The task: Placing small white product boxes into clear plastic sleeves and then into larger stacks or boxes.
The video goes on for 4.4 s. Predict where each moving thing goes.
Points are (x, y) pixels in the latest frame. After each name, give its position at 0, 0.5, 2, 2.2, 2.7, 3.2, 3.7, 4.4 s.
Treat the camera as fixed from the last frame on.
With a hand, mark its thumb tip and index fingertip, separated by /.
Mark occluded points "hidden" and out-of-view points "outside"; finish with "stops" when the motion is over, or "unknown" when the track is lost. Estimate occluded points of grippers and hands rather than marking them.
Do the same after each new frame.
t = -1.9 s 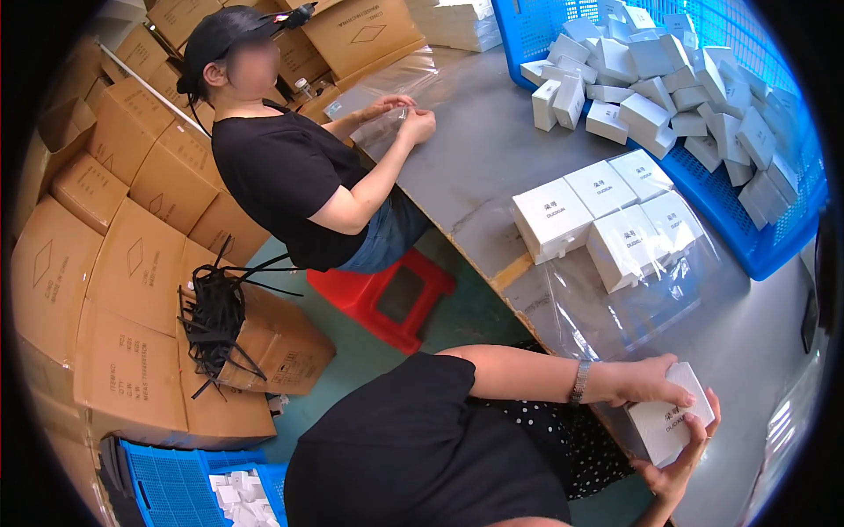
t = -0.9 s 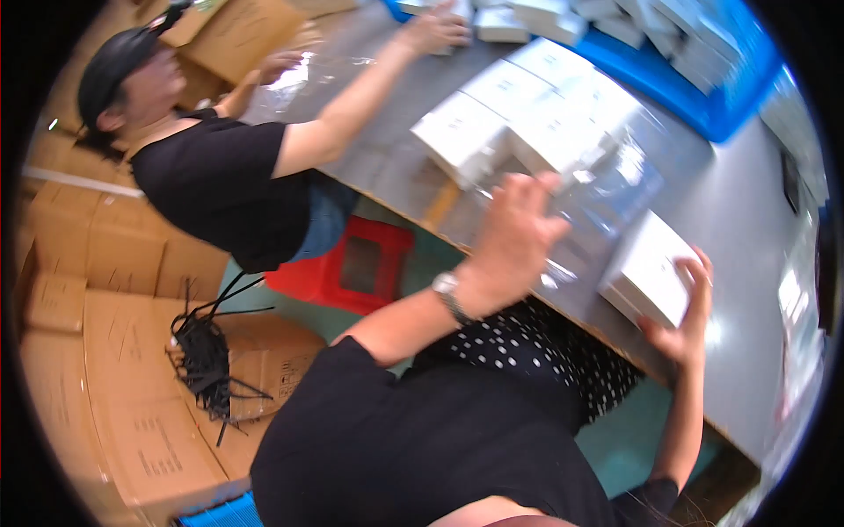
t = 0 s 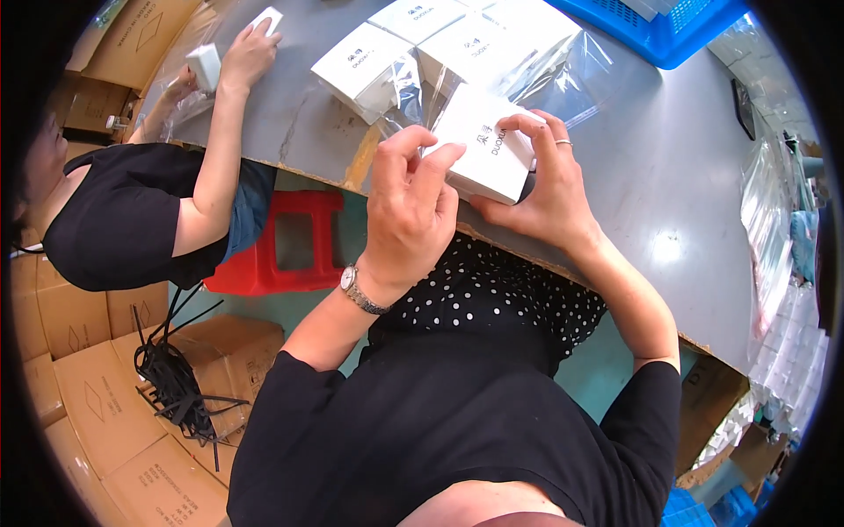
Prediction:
pair of white boxes: (481, 142) (457, 141) (361, 106) (354, 109) (336, 83) (335, 103) (350, 92) (345, 34)
clear sleeve filled with white boxes: (448, 59) (449, 59) (445, 82) (438, 83) (445, 78) (421, 68) (452, 75) (459, 36)
left hand: (437, 183)/(461, 153) (419, 175)/(402, 175) (474, 100)/(464, 42) (464, 100)/(463, 47) (468, 110)/(478, 42) (462, 128)/(470, 78) (300, 144)/(295, 145) (287, 10)/(298, 16)
right hand: (486, 197)/(506, 123) (454, 189)/(488, 126) (484, 196)/(483, 190) (485, 197)/(489, 190) (600, 421)/(608, 412) (570, 148)/(553, 141) (624, 118)/(619, 112) outside/(611, 13)

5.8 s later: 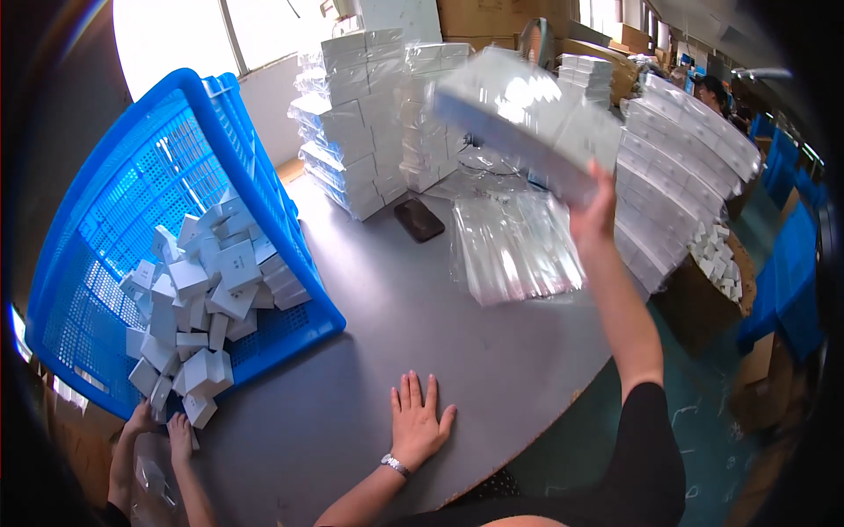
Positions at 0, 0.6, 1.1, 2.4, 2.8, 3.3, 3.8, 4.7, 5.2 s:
clear sleeve filled with white boxes: (527, 121) (428, 63) hidden hidden hidden hidden hidden hidden hidden
clear plastic sleeve: hidden hidden (519, 252) (309, 476) (309, 476) (309, 476) (309, 476) (309, 476) (367, 475)
small white box: hidden hidden hidden (267, 255) (274, 272) (381, 327) (433, 341) (364, 439) (428, 367)
small white box: hidden hidden hidden hidden (289, 295) (316, 355) (317, 367) (358, 453) (431, 386)
stack of white boxes: hidden hidden hidden (283, 291) (293, 318) (307, 390) stops
left hand: (449, 410)/(426, 379) (460, 423)/(434, 390) (450, 413)/(429, 380) (246, 498)/(228, 484) (239, 507)/(248, 492) (247, 496)/(238, 491) (324, 394)/(288, 354) (302, 439)/(352, 412) (359, 494)/(340, 464)
right hand: (598, 162)/(586, 154) (435, 32)/(439, 40) (513, 250)/(520, 245) (269, 288)/(258, 244) (287, 303)/(261, 270) (388, 347)/(382, 314) (449, 352)/(435, 323) (401, 461)/(357, 402) (445, 390)/(429, 354)

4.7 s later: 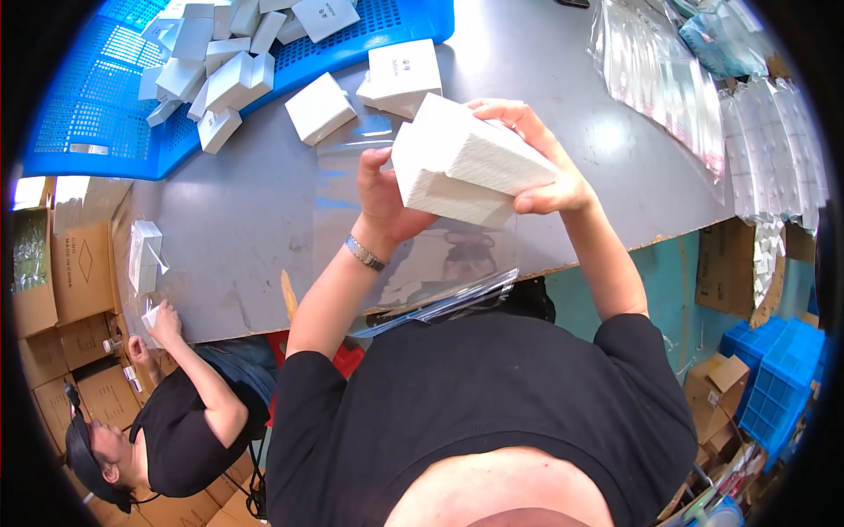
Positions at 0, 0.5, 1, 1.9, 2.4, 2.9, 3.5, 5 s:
clear plastic sleeve: (422, 237) (414, 221) (345, 235) (297, 239) (301, 239) (311, 231) (311, 259) (274, 189)
small white box: (494, 152) (556, 114) (549, 103) (549, 103) (549, 103) (563, 102) (457, 175) (286, 156)
small white box: (438, 182) (541, 138) (531, 122) (531, 122) (531, 122) (539, 119) (448, 215) (308, 174)
left hand: (364, 148)/(446, 127) (396, 245)/(388, 199) (385, 264)/(364, 251) (347, 263)/(338, 260) (262, 241)/(264, 242) (338, 257)/(330, 239) (339, 275)/(330, 219) (310, 196)/(258, 179)
right hand: (516, 205)/(479, 106) (549, 152)/(557, 101) (432, 252)/(401, 234) (364, 167)/(333, 153) (400, 237)/(375, 231) (548, 134)/(578, 105) (491, 225)/(485, 142) (328, 178)/(291, 138)

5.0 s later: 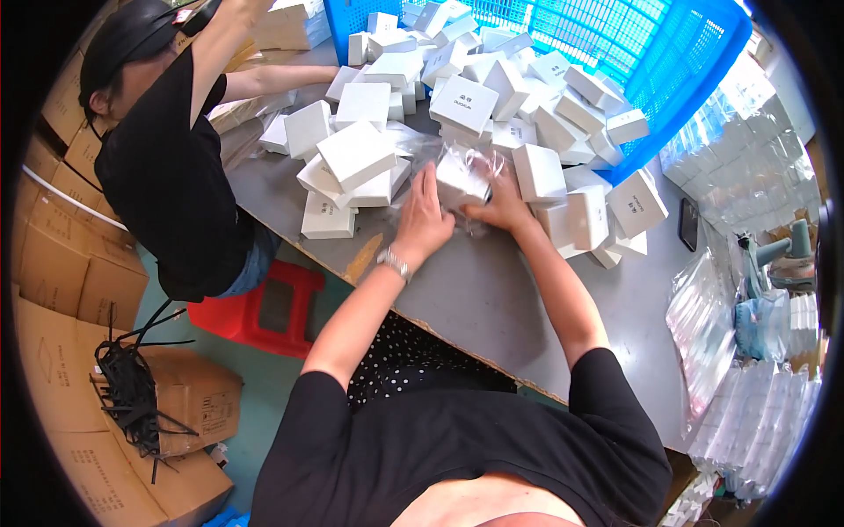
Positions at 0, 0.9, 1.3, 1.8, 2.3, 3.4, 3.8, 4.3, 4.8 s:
clear plastic sleeve: (451, 184) (445, 256) (414, 297) (412, 314) (427, 300) (423, 290) (436, 279) (439, 286) (442, 290)
small white box: (462, 173) (461, 240) (425, 250) (399, 248) (426, 232) (429, 209) stops
small white box: (456, 198) (446, 264) (414, 271) (390, 271) (414, 257) (414, 236) stops
small white box: (463, 104) (463, 104) (463, 104) (463, 104) (463, 104) (463, 104) (449, 94) (381, 85) (421, 104)
left hand: (441, 213)/(425, 163) (425, 327)/(432, 290) (368, 367)/(374, 358) (395, 410)/(404, 403) (411, 409)/(419, 398) (441, 384)/(447, 375) (454, 382)/(451, 372) (457, 378)/(454, 372) (444, 389)/(448, 380)
right hand: (462, 214)/(467, 165) (458, 281)/(477, 223) (426, 292)/(436, 236) (406, 286)/(415, 234) (427, 274)/(443, 219) (485, 320)/(459, 300) (454, 119)/(444, 70) (396, 90)/(394, 58) (449, 121)/(447, 78)

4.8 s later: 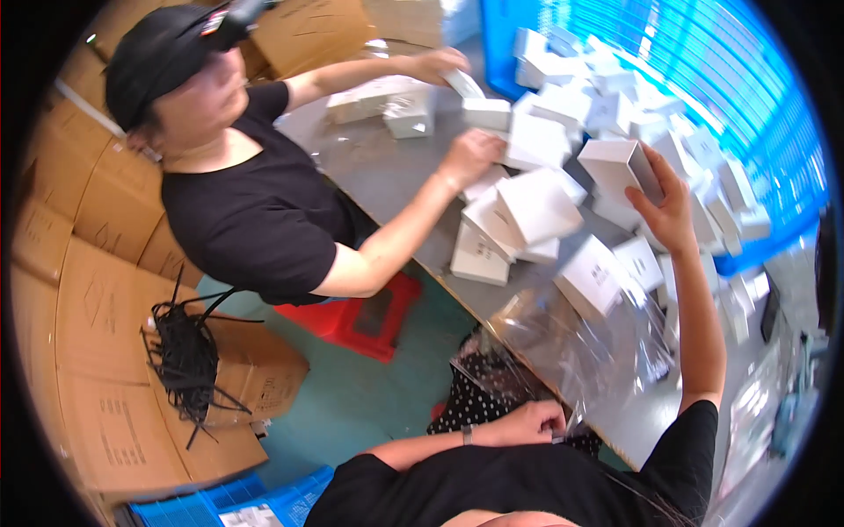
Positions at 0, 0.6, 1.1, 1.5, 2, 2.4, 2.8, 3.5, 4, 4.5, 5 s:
clear plastic sleeve: (574, 343) (577, 375) (598, 404) (555, 405) (562, 381) (542, 398) (545, 386) (587, 378) (610, 387) (603, 364) (595, 367)
small white box: (596, 273) (596, 273) (596, 273) (596, 273) (591, 260) (591, 272) (593, 262) (586, 256) (593, 265) stops
small white box: (579, 296) (579, 296) (579, 296) (579, 296) (572, 280) (578, 292) (578, 283) (573, 284) (582, 290) (588, 295) (588, 295)
small white box: (618, 170) (714, 397) (722, 409) (722, 409) (722, 409) (722, 409) (722, 409) (722, 409) (722, 409) (726, 401) hidden
left hand: (553, 435)/(558, 428) (530, 432)/(537, 426) (532, 422)/(526, 420) (539, 452)/(556, 457) (562, 444)/(571, 448) (581, 433)/(589, 437) (587, 431)/(592, 435) (556, 435)/(565, 441) (558, 429)/(563, 434) (561, 416)/(564, 422) (562, 431)/(566, 434)
right hand: (633, 192)/(637, 144) (711, 380)/(726, 368) (592, 429)/(584, 419) (575, 330)/(587, 298) (580, 286)/(583, 254) (607, 295)/(591, 262) (611, 287)/(599, 256) (587, 291)/(581, 265) (591, 290)/(580, 270) (721, 394)/(738, 382) (592, 78)/(583, 66)

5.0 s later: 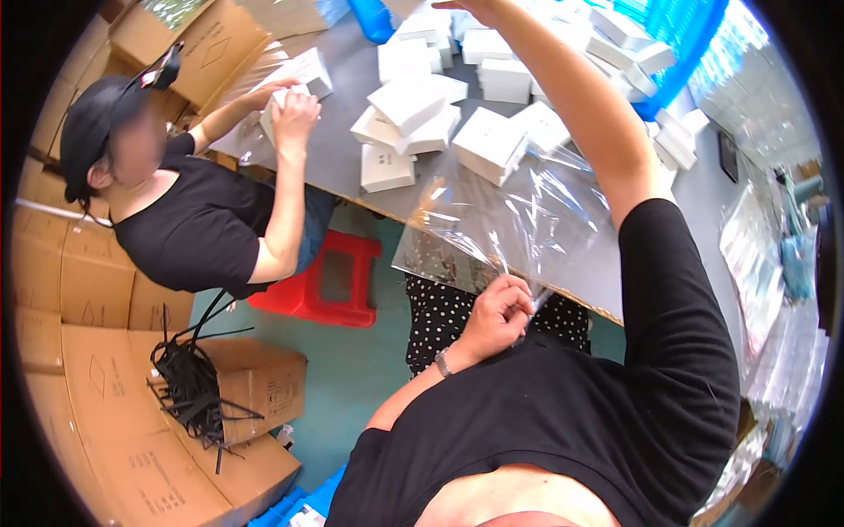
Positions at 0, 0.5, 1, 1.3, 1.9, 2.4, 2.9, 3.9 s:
clear plastic sleeve: (508, 217) (489, 216) (516, 231) (520, 220) (549, 233) (549, 233) (549, 233) (481, 224)
small white box: (491, 138) (491, 138) (472, 136) (480, 132) stops
small white box: (634, 192) (634, 192) (634, 192) (634, 192) (626, 193) (658, 252) (669, 239) (541, 237)
small white box: (608, 153) (608, 153) (608, 153) (608, 153) (608, 153) (632, 166) (621, 228) (536, 271)
left hand: (522, 311)/(526, 312) (502, 294)/(519, 289) (465, 146)/(439, 127) (472, 144)/(449, 121) (569, 131)/(559, 96) (605, 164)/(629, 152) (627, 200)/(619, 198) (508, 245)/(508, 233)
right hand: outside (580, 245)/(574, 241) (499, 189)/(509, 148) (490, 200)/(502, 144) (624, 219)/(639, 181) (642, 278)/(662, 253) (646, 277)/(678, 239) (544, 285)/(544, 224)

